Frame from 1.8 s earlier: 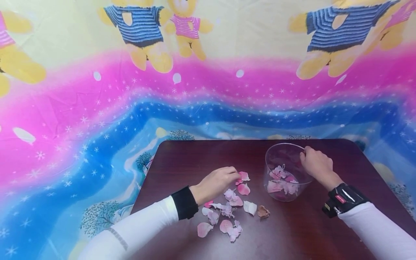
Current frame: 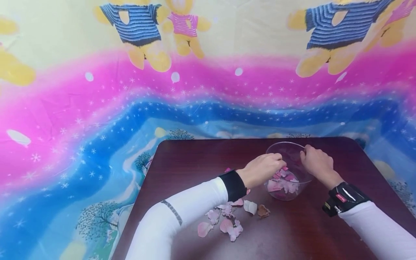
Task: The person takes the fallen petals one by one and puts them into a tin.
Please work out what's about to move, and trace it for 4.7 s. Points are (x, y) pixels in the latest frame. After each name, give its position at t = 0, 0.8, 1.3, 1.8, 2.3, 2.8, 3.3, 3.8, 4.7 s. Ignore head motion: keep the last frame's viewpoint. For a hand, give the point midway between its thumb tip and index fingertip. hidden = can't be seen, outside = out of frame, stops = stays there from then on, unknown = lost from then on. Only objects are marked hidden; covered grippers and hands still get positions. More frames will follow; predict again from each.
red-pink petal: (285, 169) (279, 190) stops
left hand: (281, 167) (302, 167) (295, 172) (280, 176) (264, 173) (248, 178) (235, 180) (225, 187) (214, 203)

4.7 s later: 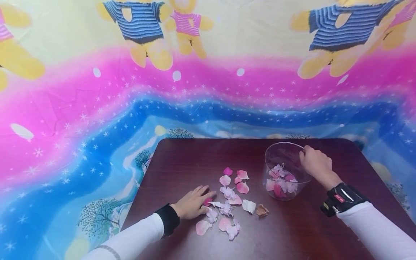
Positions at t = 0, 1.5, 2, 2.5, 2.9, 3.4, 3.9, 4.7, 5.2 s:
deep pink petal: (207, 202) (207, 201) (207, 191) hidden hidden hidden hidden hidden (278, 174)
left hand: (213, 202) (207, 205) (207, 194) (212, 187) (219, 188) (229, 188) (241, 188) (266, 182) (279, 175)

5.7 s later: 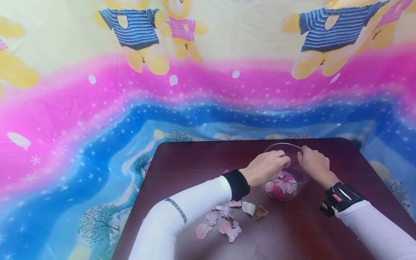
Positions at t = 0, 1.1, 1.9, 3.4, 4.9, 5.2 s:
deep pink petal: (284, 168) hidden (279, 185) stops
left hand: (284, 167) (298, 174) (277, 174) (233, 187) (204, 212) (203, 215)

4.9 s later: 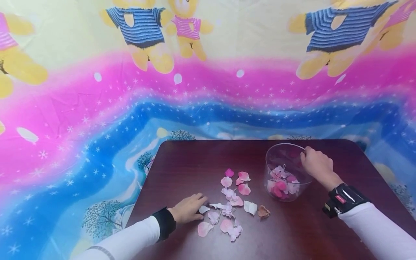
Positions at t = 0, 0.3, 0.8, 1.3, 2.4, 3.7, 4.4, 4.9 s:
small pale white petal: (204, 209) (204, 211) (204, 211) (208, 194) (238, 173) (282, 168) (284, 175) hidden
left hand: (206, 211) (205, 213) (203, 213) (209, 195) (239, 174) (281, 168) (298, 169) (295, 180)

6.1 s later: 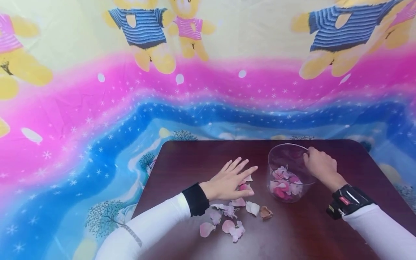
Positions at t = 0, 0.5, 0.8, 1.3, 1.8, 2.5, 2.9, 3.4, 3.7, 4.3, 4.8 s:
curled white petal: (220, 206) (220, 206) (220, 206) (220, 206) (220, 208) (219, 206) (219, 199) (223, 192) (226, 189) (238, 179) (251, 173)
left hand: (256, 181) (241, 188) (230, 197) (223, 208) (221, 212) (220, 208) (220, 201) (223, 193) (228, 190) (239, 182) (250, 175)

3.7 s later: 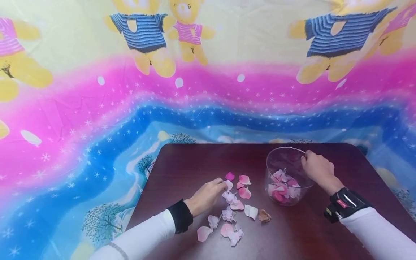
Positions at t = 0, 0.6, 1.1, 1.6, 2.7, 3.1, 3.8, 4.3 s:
curled white petal: (225, 191) (236, 182) (250, 175) (264, 174) (290, 167) (287, 181) stops
left hand: (226, 192) (237, 184) (248, 178) (263, 175) (290, 170) (294, 183) (280, 181) (261, 182)

